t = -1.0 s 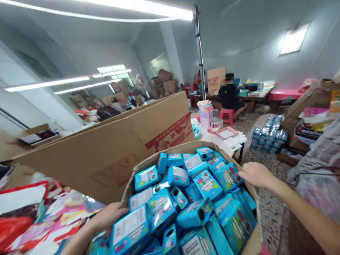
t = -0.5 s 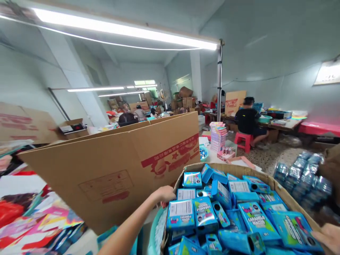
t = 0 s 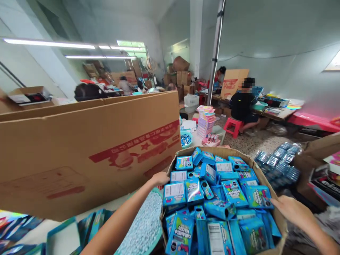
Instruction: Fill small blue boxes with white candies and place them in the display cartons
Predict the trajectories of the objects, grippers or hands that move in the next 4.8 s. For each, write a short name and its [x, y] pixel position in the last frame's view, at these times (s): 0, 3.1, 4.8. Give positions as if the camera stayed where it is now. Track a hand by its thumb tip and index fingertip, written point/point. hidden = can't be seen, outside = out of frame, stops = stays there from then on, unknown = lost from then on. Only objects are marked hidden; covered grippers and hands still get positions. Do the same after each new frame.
cardboard tray of small blue boxes: [218, 205] [189, 175] [195, 167]

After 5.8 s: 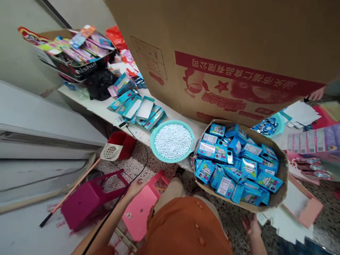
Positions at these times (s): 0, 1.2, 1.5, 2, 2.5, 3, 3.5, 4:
cardboard tray of small blue boxes: [239, 165] [230, 162] [229, 160] [226, 160] [230, 163] [233, 166] stops
white digital scale: hidden [259, 212] [263, 213] [292, 240] [310, 230] [277, 191] [199, 157] [170, 152]
left hand: [153, 179]/[148, 180] [207, 185]/[210, 184] [208, 185]/[210, 182] [209, 185]/[211, 181] [213, 186]/[214, 186] [198, 192]/[196, 189] [180, 170]/[186, 160] [154, 153]/[164, 151]
right hand: [252, 211]/[252, 211] [258, 207]/[255, 207] [264, 214]/[263, 215] outside [317, 253]/[313, 244] [286, 211]/[283, 202] [205, 172]/[209, 165] [173, 167]/[177, 159]

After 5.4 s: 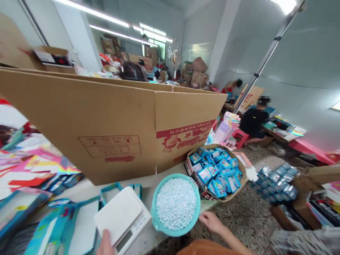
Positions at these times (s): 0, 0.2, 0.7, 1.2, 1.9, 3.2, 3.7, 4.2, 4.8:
white digital scale: hidden [129, 208] [121, 203] [128, 237] [151, 233] [170, 201] [160, 199] [154, 203] [139, 215]
teal display carton: [110, 195] [110, 195] [110, 195] [110, 195] [110, 195] [110, 195] [102, 199] [98, 197] [100, 195]
teal display carton: [137, 191] [137, 191] [137, 191] [137, 191] [137, 191] [135, 203] [128, 199] [124, 197] [124, 195]
right hand: [200, 217]/[202, 224] [201, 215]/[204, 225] [200, 214]/[202, 228] [200, 212]/[201, 224] [184, 211]/[186, 222] [175, 215]/[175, 206] [165, 212]/[165, 206] [159, 214]/[158, 209] [145, 225]/[144, 221]

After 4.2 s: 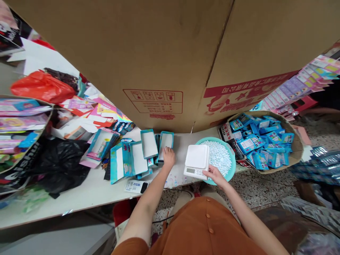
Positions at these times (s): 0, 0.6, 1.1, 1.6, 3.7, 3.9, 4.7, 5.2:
white digital scale: [197, 161] [185, 167] [197, 164] [237, 165] hidden hidden hidden hidden
small blue candy box: hidden hidden hidden hidden [250, 143] [253, 144] [232, 171] [214, 175]
left hand: [173, 155]/[173, 150] [158, 152]/[157, 152] [162, 153]/[156, 146] [188, 157]/[186, 152] [256, 147]/[244, 138] [255, 148]/[251, 139] [233, 175]/[227, 162] [217, 171]/[212, 168]
right hand: [203, 172]/[200, 167] [192, 177]/[189, 172] [205, 175]/[201, 170] [247, 182]/[241, 173] [315, 145]/[310, 147] [316, 147]/[310, 146] [236, 163]/[224, 155] [222, 159]/[218, 155]

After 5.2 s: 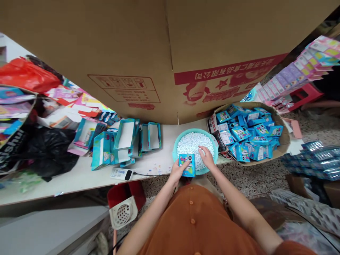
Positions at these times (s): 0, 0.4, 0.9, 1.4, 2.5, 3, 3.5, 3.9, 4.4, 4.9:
small blue candy box: [187, 165] [182, 157] [186, 154] [186, 154] [195, 153] [197, 153] [196, 152] [195, 150] [195, 150] [190, 150]
left hand: [189, 161]/[187, 158] [186, 159]/[180, 154] [190, 156]/[184, 151] [190, 156]/[185, 151] [197, 157]/[195, 148] [199, 156]/[197, 147] [199, 155]/[196, 147] [198, 155]/[195, 147] [198, 154]/[196, 145] [195, 153]/[190, 146]
right hand: [199, 150]/[197, 147] [197, 140]/[199, 135] [198, 140]/[197, 143] [198, 139]/[198, 143] [207, 135]/[205, 141] [207, 136]/[205, 141] [206, 134]/[205, 139] [204, 134]/[203, 140] [204, 134]/[202, 140] [214, 132]/[209, 135]

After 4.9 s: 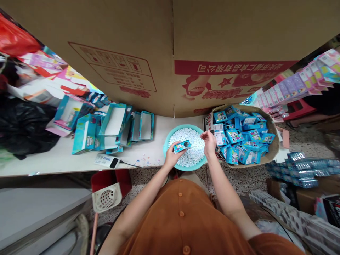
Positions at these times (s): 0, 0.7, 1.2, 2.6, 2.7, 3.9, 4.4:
right hand: [208, 132]/[204, 134] [185, 145]/[187, 142] [193, 138]/[192, 142] [198, 135]/[195, 140] [198, 136]/[195, 139] [198, 133]/[194, 137] [203, 134]/[197, 138]

